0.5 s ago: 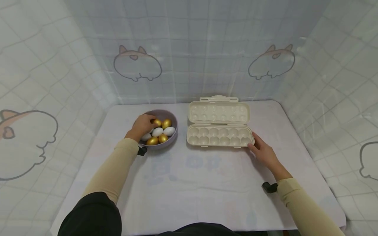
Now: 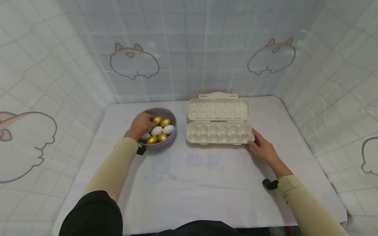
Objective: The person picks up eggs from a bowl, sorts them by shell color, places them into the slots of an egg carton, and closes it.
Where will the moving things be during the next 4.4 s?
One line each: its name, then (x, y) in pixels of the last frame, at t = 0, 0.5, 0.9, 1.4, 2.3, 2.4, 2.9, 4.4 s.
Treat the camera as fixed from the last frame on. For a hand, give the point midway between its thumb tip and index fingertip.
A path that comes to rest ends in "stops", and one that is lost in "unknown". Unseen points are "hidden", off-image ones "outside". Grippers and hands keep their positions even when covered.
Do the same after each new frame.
golden egg: (157, 120) (155, 115) (157, 110) (165, 106) (184, 104) (186, 104) (192, 104) (213, 108)
left hand: (150, 121) (149, 116) (150, 112) (159, 107) (178, 106) (180, 106) (186, 106) (207, 110)

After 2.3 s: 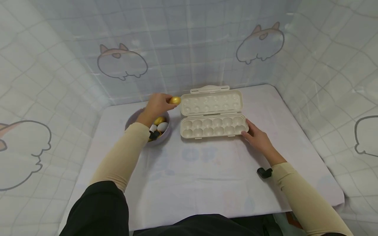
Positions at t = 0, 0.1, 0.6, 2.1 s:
golden egg: (175, 101) (177, 100) (183, 100) (205, 102)
left hand: (170, 103) (172, 103) (178, 102) (199, 105)

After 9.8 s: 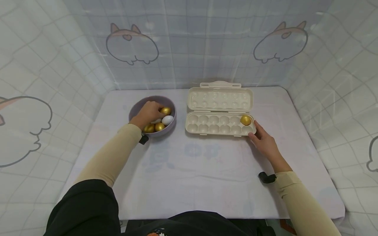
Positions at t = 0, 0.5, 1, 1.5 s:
golden egg: (165, 111) (164, 102) (174, 97) (186, 97)
left hand: (159, 114) (159, 104) (168, 100) (180, 100)

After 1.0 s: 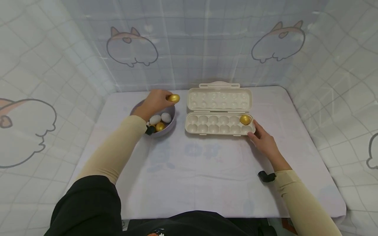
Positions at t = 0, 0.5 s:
golden egg: (174, 98) (186, 98)
left hand: (168, 101) (180, 100)

